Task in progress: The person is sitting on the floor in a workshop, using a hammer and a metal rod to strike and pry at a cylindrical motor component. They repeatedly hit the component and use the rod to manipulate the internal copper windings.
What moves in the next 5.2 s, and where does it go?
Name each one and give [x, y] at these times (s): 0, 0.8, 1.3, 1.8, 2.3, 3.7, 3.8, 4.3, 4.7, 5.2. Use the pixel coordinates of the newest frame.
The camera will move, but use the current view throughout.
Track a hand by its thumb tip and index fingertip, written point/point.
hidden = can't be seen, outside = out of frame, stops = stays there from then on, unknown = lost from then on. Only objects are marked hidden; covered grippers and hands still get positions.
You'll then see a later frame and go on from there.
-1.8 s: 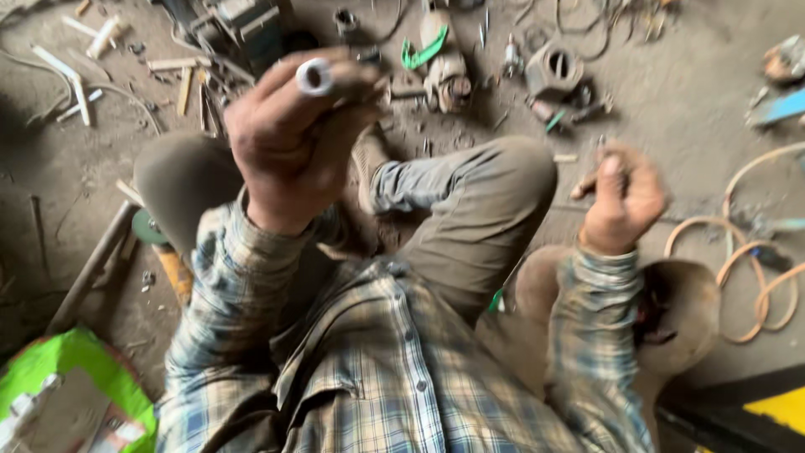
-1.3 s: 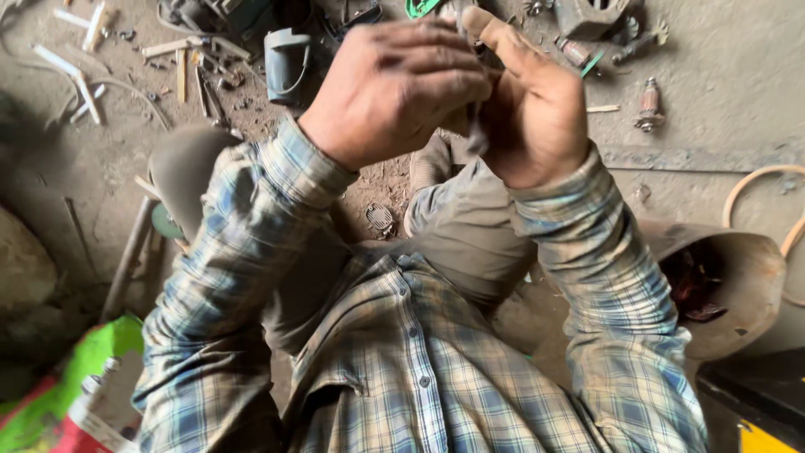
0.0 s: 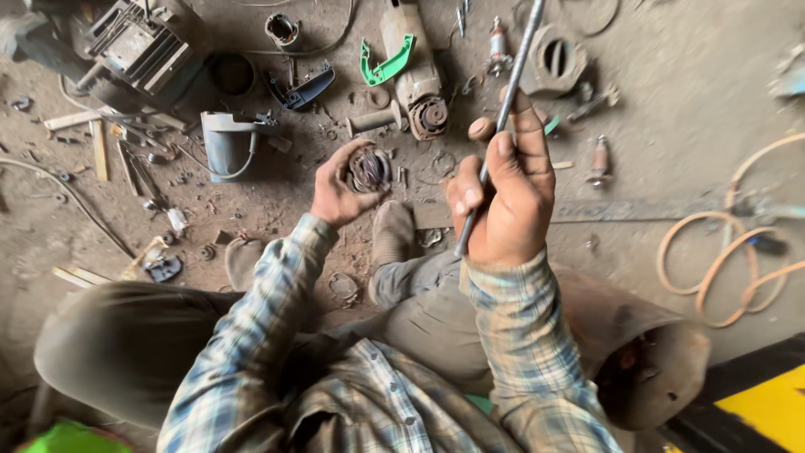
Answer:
long metal rod: [501, 123] [501, 256] [495, 272] [482, 269] [486, 268] [487, 208] [504, 226] [479, 239] stops
cylindrical motor stator with copper windings: [367, 170] [346, 249] [357, 264] [357, 274] [375, 266] [342, 194] [351, 211] [356, 224] [350, 224] [365, 233]
left hand: [386, 189]/[367, 140] [360, 275]/[350, 212] [363, 279]/[358, 223] [370, 311]/[368, 237] [387, 310]/[393, 232] [367, 243]/[351, 161] [364, 259]/[362, 177] [363, 273]/[380, 202] [343, 270]/[381, 213] [362, 279]/[393, 226]
right hand: [507, 136]/[515, 88] [523, 260]/[519, 247] [510, 278]/[497, 263] [503, 270]/[503, 260] [506, 272]/[510, 263] [504, 221]/[505, 214] [518, 234]/[524, 226] [500, 251]/[505, 238] [492, 248]/[502, 236] [491, 252]/[501, 238]

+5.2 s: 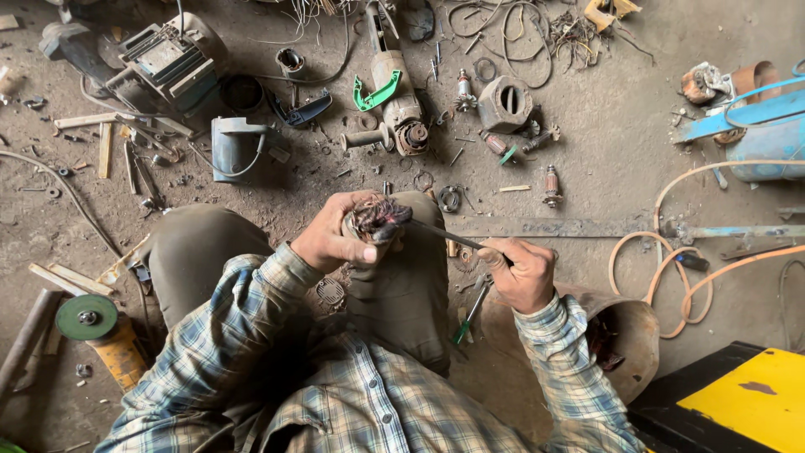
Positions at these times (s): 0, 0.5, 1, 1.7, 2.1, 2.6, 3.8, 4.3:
long metal rod: [465, 242] [473, 251] [470, 250] [467, 249] hidden hidden [438, 160] [484, 157]
cylindrical motor stator with copper windings: [375, 223] [386, 240] [401, 227] [404, 253] [419, 265] [433, 266] [430, 219] [424, 209]
left hand: [372, 259]/[397, 221] [383, 276]/[396, 250] [412, 264]/[407, 204] [406, 289]/[415, 222] [419, 300]/[439, 240] [433, 287]/[434, 232] [419, 246]/[412, 163] [383, 224]/[374, 142]
right hand: [478, 249]/[486, 239] [476, 252]/[481, 247] [443, 253]/[438, 261] [465, 255]/[469, 248] [481, 265]/[472, 257] [486, 270]/[487, 271] [452, 227]/[462, 194] [469, 209]/[470, 190]

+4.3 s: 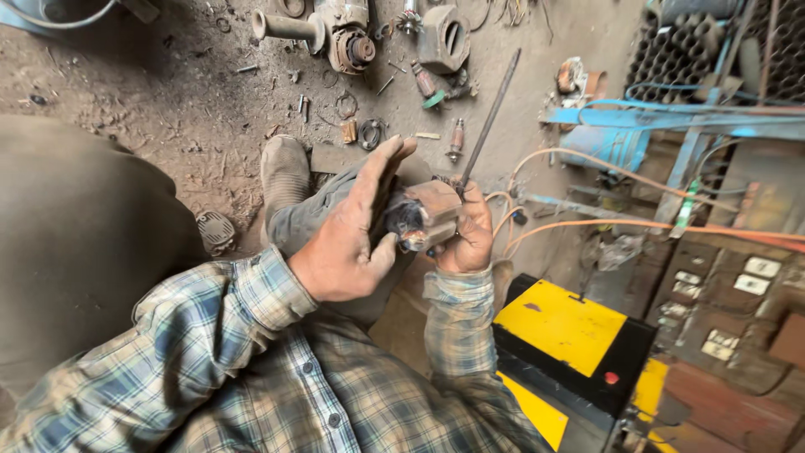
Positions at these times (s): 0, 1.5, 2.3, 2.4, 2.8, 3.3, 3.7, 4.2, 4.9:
long metal rod: [478, 151] [486, 150] [480, 164] [480, 172] [445, 178] [457, 246] [453, 247] [451, 253] [386, 207]
cylindrical motor stator with copper windings: [424, 215] [430, 218] [427, 229] [425, 235] [392, 222] [387, 260] [376, 254] [381, 259] [392, 235]
left hand: [387, 241]/[398, 138] [418, 230]/[433, 185] [410, 256]/[433, 207] [404, 275]/[423, 217] [388, 267]/[381, 196] [372, 276]/[385, 220] [383, 291]/[380, 218] [386, 292]/[391, 224] [404, 289]/[407, 196]
right hand: [463, 212]/[448, 180] [451, 219]/[447, 185] [448, 229]/[447, 193] [443, 230]/[443, 202] [420, 231]/[428, 218] [471, 253]/[476, 243] [463, 254]/[468, 242] [459, 261]/[465, 247] [390, 250]/[386, 258]

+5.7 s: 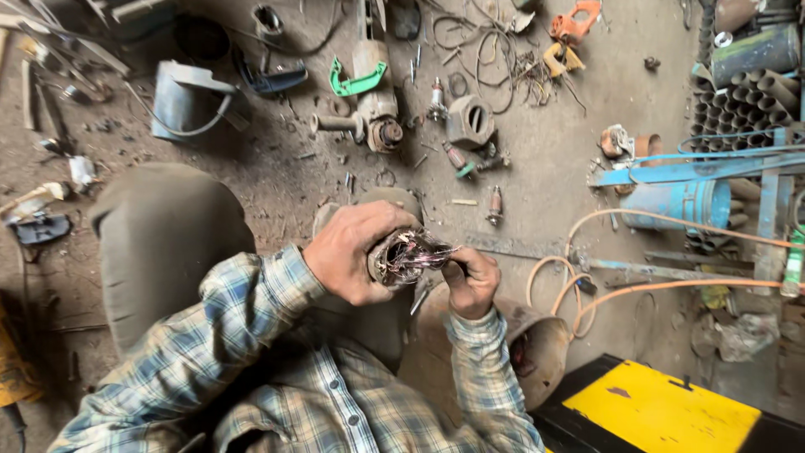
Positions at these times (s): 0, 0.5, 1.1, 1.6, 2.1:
long metal rod: [455, 264] [490, 285] [383, 248] [407, 213] [421, 215]
cylindrical motor stator with copper windings: [400, 258] [398, 241] [402, 239] [413, 248] [405, 257]
left hand: [396, 280]/[413, 225] [392, 261]/[397, 205] [391, 262]/[395, 223] [402, 256]/[408, 228] [384, 266]/[405, 234]
right hand: [447, 265]/[444, 261] [486, 293]/[485, 289] [417, 251]/[420, 207] [423, 239]/[432, 233] [418, 245]/[427, 251]

